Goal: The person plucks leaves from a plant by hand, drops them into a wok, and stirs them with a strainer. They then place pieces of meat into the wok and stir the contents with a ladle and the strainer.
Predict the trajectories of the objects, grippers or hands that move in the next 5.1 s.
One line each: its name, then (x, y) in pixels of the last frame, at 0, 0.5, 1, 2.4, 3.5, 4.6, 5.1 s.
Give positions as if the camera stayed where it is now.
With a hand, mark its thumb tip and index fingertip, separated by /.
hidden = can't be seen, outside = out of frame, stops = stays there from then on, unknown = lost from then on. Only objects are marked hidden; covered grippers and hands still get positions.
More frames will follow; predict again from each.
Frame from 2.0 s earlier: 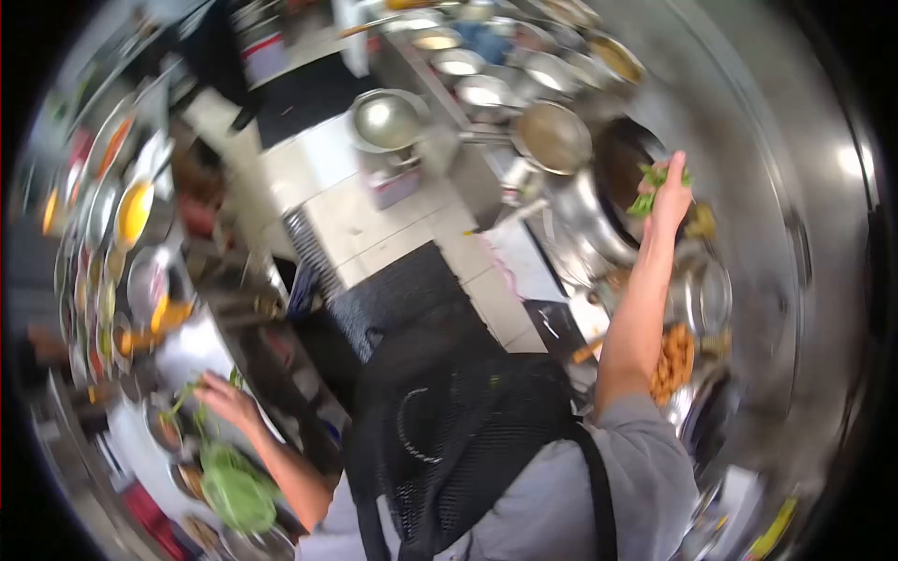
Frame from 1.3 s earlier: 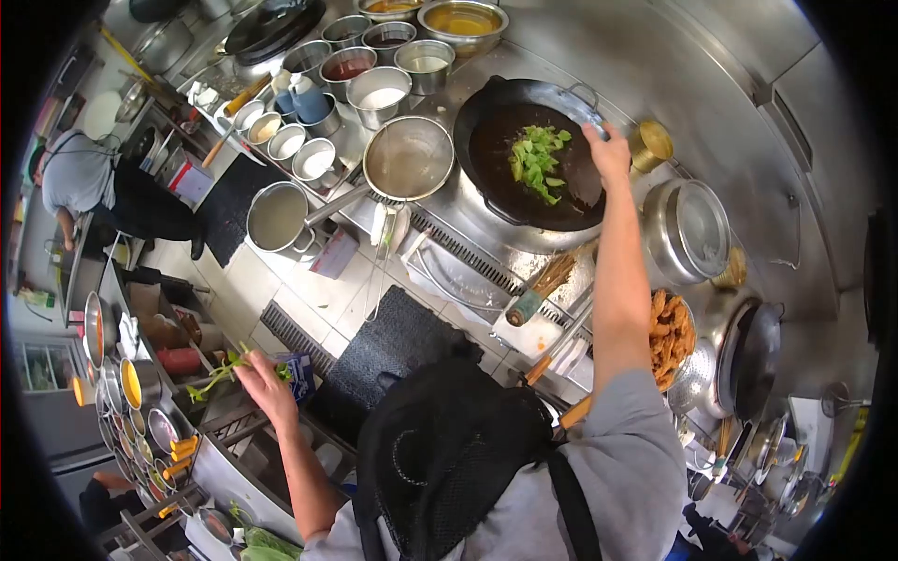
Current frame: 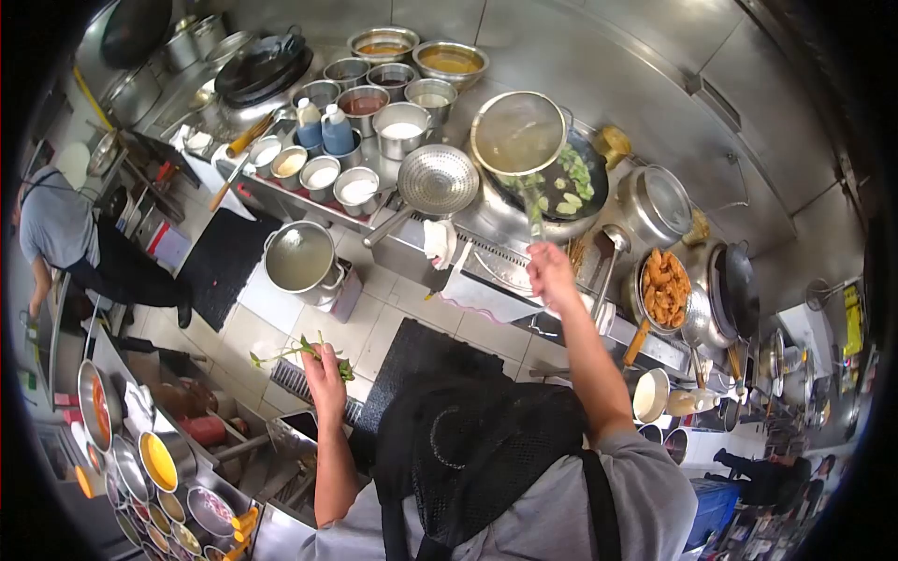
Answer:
bunch of green leaves: (564, 182) (564, 182) (555, 159) (551, 166) stops
leafy green stem: (299, 352) (333, 328) (390, 308) (373, 295) (374, 303) (377, 310) (385, 309)
long-handled mesh strainer: (518, 133) (593, 134) (569, 154) (611, 164) (535, 139) (571, 130) (582, 169)
left hand: (325, 343)/(326, 350) (360, 323)/(358, 319) (417, 302)/(412, 301) (393, 284)/(397, 300) (394, 295)/(397, 314) (396, 303)/(398, 323) (403, 302)/(405, 321)
right hand: (530, 246)/(529, 249) (608, 229)/(610, 231) (587, 218)/(587, 225) (622, 242)/(624, 247) (583, 230)/(583, 234) (618, 229)/(619, 229) (596, 234)/(593, 239)

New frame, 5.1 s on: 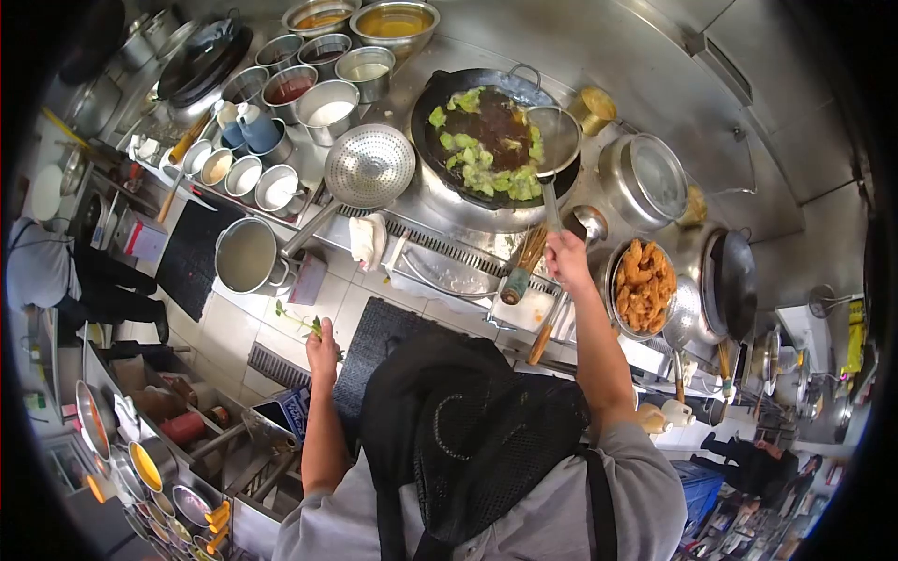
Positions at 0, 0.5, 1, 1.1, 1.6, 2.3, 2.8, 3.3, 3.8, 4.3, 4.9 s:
bunch of green leaves: (485, 154) (491, 159) (493, 161) (490, 160) (506, 163) (505, 133) (460, 130) (463, 142) (484, 148) (488, 148) (500, 178)
long-handled mesh strainer: (546, 142) (491, 104) (480, 118) (485, 110) (503, 119) (529, 129) (471, 99) (470, 107) (555, 124) (517, 119) (470, 144)
right hand: (551, 231)/(548, 236) (529, 225)/(533, 230) (533, 247)/(539, 247) (535, 249)/(539, 250) (552, 253)/(555, 254) (540, 213)/(537, 220) (514, 221)/(519, 226) (535, 237)/(539, 237) (597, 220)/(597, 222) (550, 242)/(551, 250) (536, 266)/(541, 267)

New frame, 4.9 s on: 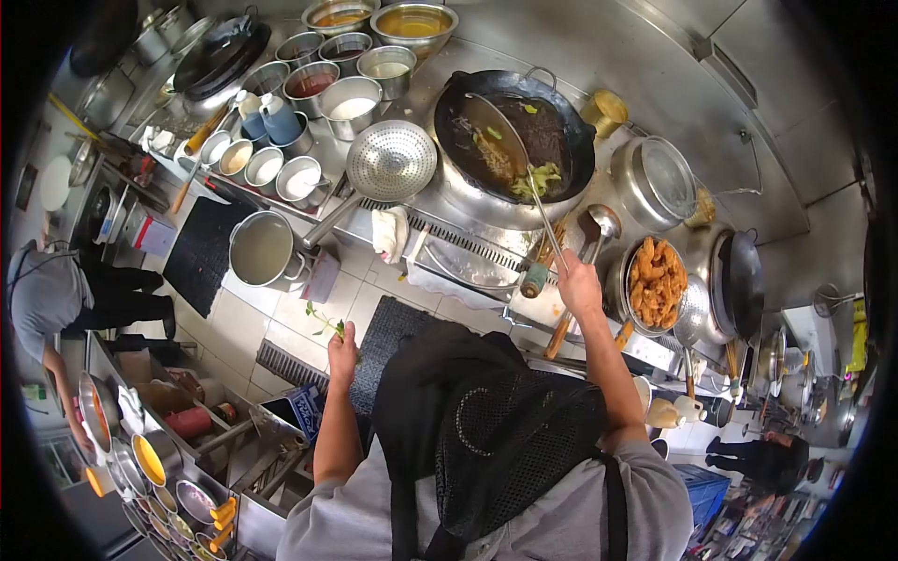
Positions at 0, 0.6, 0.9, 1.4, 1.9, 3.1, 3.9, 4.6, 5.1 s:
bunch of green leaves: (525, 171) (527, 158) (527, 149) (521, 118) (491, 141) (490, 133) (471, 141) (494, 128) (493, 117)
leafy green stem: (328, 324) (327, 320) (341, 314) (356, 330) (344, 310) (342, 301) (333, 308) (337, 305) (341, 296)
long-handled mesh strainer: (495, 139) (573, 157) (560, 150) (546, 106) (504, 113) (523, 132) (488, 113) (578, 99) (527, 105)
left hand: (349, 319)/(351, 337) (345, 316)/(349, 331) (361, 310)/(366, 325) (374, 324)/(379, 342) (363, 304)/(366, 323) (359, 297)/(362, 315) (352, 303)/(354, 322) (353, 301)/(355, 319) (360, 293)/(361, 311)
right hand: (557, 257)/(562, 258) (584, 252)/(581, 263) (564, 224)/(562, 232) (569, 206)/(571, 216) (562, 242)/(563, 248) (557, 227)/(553, 235) (529, 235)/(531, 245) (597, 204)/(599, 211) (565, 200)/(562, 206)

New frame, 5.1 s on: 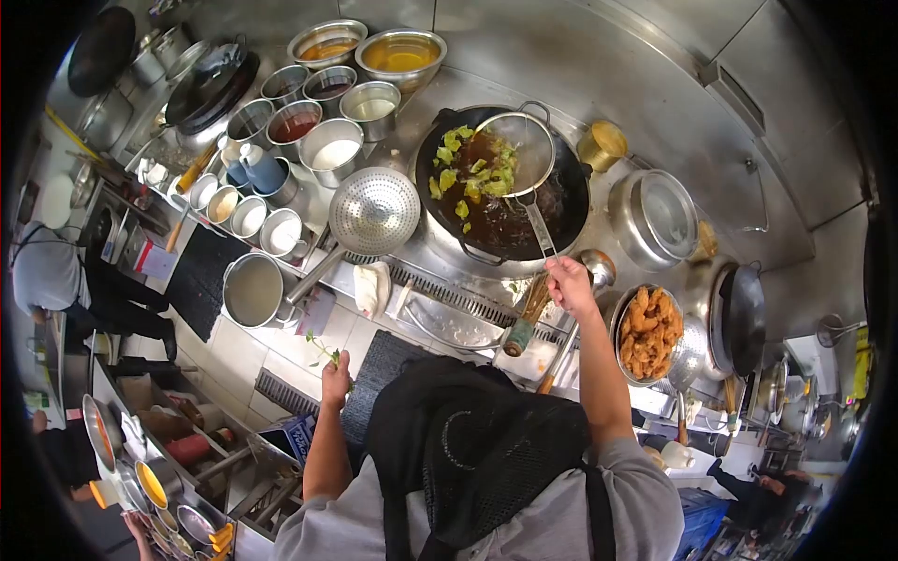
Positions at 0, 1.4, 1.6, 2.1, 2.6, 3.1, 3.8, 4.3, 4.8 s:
bunch of green leaves: (476, 168) (479, 205) (481, 210) (463, 181) (465, 159) (455, 157) (389, 177) (362, 218) (369, 227)
leafy green stem: (326, 351) (325, 364) (327, 364) (315, 366) (314, 366) (312, 372) (311, 385) stops
long-handled mesh strainer: (512, 154) (547, 206) (522, 213) (471, 187) (470, 166) (456, 166) (388, 183) (361, 206) (352, 225)
left hand: (345, 348)/(345, 365) (342, 360)/(345, 376) (343, 360)/(346, 377) (332, 360)/(337, 377) (330, 362)/(332, 378) (328, 370)/(331, 386) (326, 381)/(330, 396) (325, 388)/(330, 404) (324, 388)/(329, 403)
right hand: (550, 259)/(548, 265) (592, 308)/(591, 317) (568, 317)/(566, 324) (521, 292)/(515, 300) (519, 291)/(513, 300) (509, 294)/(503, 304) (453, 309)/(457, 314) (454, 318)/(456, 315) (474, 306)/(473, 302)

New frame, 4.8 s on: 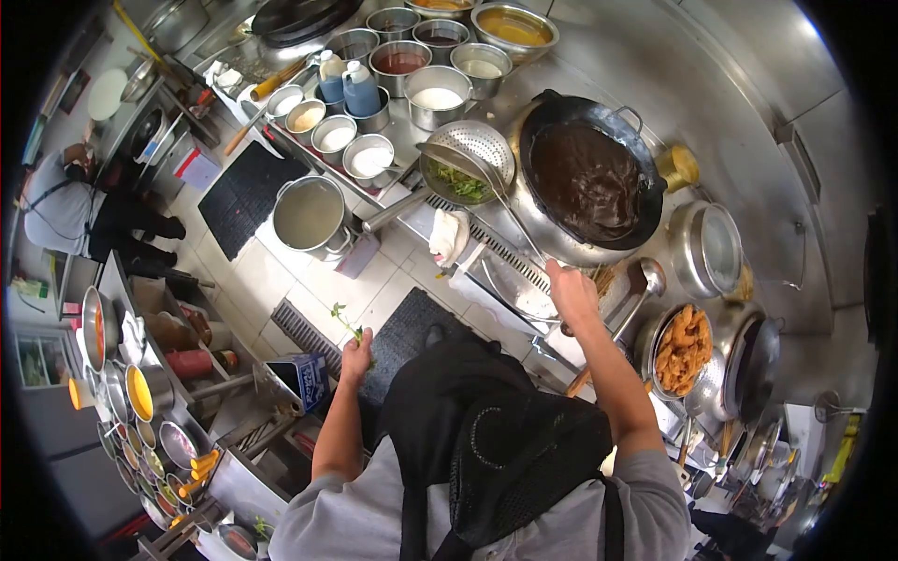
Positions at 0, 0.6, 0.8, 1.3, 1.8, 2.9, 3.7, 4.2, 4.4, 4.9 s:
leafy green stem: (349, 324) (352, 317) (350, 317) (353, 308) (364, 295) (383, 267) (344, 361) (298, 434) (269, 473) (329, 538)
long-handled mesh strainer: (457, 165) (469, 151) (478, 150) (490, 126) (739, 182) (733, 242) (499, 188) (456, 189) (427, 234) hidden
left hand: (368, 326)/(368, 343) (371, 318)/(371, 335) (369, 317)/(370, 334) (372, 310)/(369, 328) (383, 298)/(376, 317) (398, 276)/(389, 298) (360, 369)/(368, 389) (300, 438)/(325, 445) (278, 469)/(292, 464) (324, 549)/(320, 539)
right hand: (556, 275)/(555, 271) (537, 279)/(536, 276) (537, 282)/(537, 278) (534, 288)/(536, 284) (671, 281)/(671, 285) (687, 302)/(677, 309) (529, 307)/(530, 311) (514, 275)/(522, 267) (445, 305)/(444, 281) (268, 537)/(249, 539)

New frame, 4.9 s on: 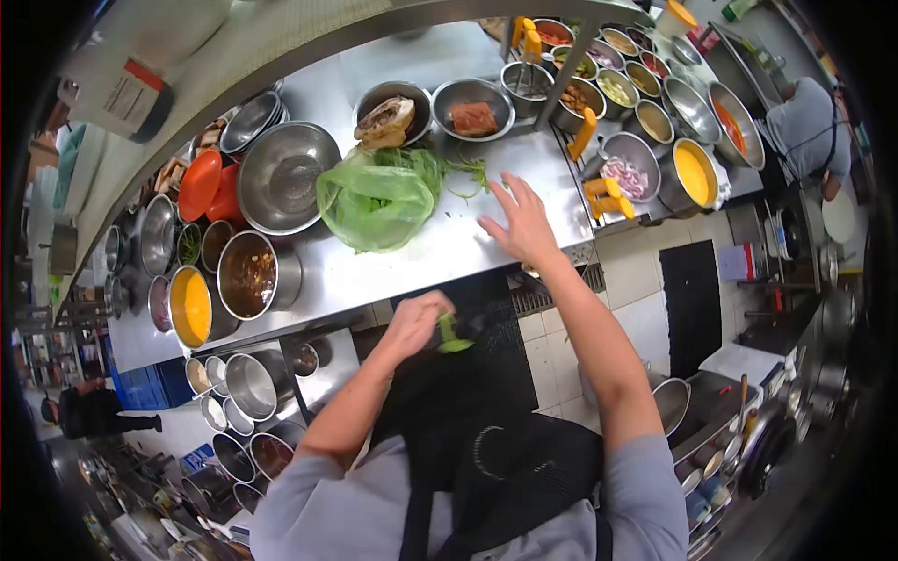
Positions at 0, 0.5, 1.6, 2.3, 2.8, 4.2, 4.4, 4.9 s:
leafy green stem: (449, 332) (336, 263) (716, 246) (784, 207) (771, 139) hidden hidden hidden
leafy green stem: (470, 175) (495, 183) hidden hidden hidden hidden hidden hidden
reddish block of meat: (473, 118) (473, 118) (473, 118) hidden hidden (468, 121) (460, 122) (536, 130)
left hand: (434, 307)/(448, 306) (364, 258)/(372, 280) (719, 251)/(712, 250) (793, 211)/(789, 211) (783, 157)/(773, 140) (589, 307)/(583, 291) (482, 204)/(466, 168) (405, 133)/(397, 87)
right hand: (486, 217)/(497, 180) (488, 209)/(494, 203) (706, 261)/(732, 226) (781, 210)/(785, 207) (766, 141)/(763, 140) (482, 119)/(467, 98) (470, 132)/(452, 105) (534, 141)/(542, 101)

